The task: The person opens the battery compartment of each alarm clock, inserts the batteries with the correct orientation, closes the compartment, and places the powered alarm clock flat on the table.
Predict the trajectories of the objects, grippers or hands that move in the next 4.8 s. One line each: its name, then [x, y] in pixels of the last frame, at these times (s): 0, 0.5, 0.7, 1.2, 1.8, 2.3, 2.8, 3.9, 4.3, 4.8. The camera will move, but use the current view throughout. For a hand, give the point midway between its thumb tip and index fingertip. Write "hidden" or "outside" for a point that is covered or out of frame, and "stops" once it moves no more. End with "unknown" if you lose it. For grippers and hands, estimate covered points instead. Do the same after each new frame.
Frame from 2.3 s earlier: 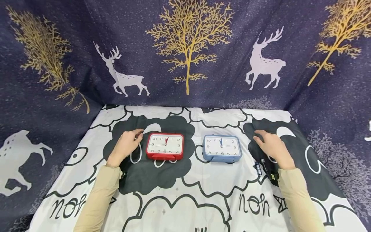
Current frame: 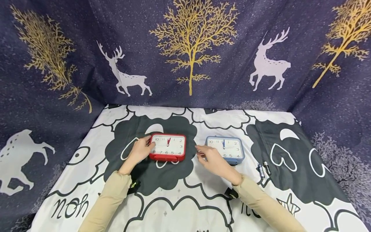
right hand: [196, 151] [189, 149] [188, 149] [184, 147] [183, 147] [181, 148] [180, 148] [179, 146] [180, 144] [182, 141]

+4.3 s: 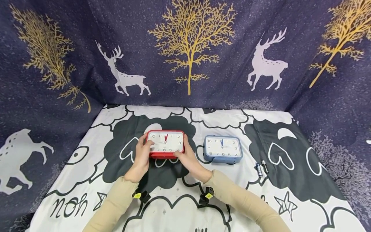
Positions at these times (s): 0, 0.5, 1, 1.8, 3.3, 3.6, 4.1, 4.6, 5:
left hand: [149, 138] [144, 134] [146, 138] [152, 137] [156, 133] [156, 132] [153, 132] [156, 134] [159, 135]
right hand: [179, 143] [181, 140] [183, 138] [185, 136] [181, 139] [179, 141] [176, 141] [179, 141] [172, 138]

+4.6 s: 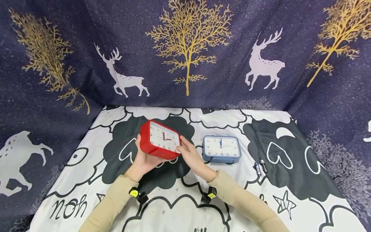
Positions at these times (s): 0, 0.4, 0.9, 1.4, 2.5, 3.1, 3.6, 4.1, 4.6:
red alarm clock: [161, 139] [163, 141] [163, 142] [165, 141] [167, 140] [168, 139] [168, 137] stops
left hand: [154, 134] [157, 135] [159, 138] [160, 137] [160, 139] [157, 141] [157, 141] [153, 140] [152, 140]
right hand: [177, 141] [170, 139] [159, 143] [158, 147] [162, 144] [165, 143] [167, 140] [169, 139] [172, 138]

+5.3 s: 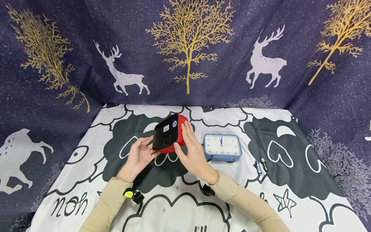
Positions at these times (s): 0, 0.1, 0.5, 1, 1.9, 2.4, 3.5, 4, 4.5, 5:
red alarm clock: [170, 133] [170, 133] [169, 133] [169, 134] [169, 135] [168, 137] [169, 140] [169, 141] stops
right hand: [178, 134] [178, 134] [180, 133] [180, 135] [185, 134] [186, 135] [187, 137] [188, 137] [187, 140] [187, 141]

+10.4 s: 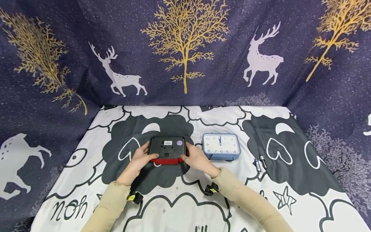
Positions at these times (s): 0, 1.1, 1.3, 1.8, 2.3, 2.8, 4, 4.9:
right hand: [182, 150] [172, 151] [170, 153] [166, 153] stops

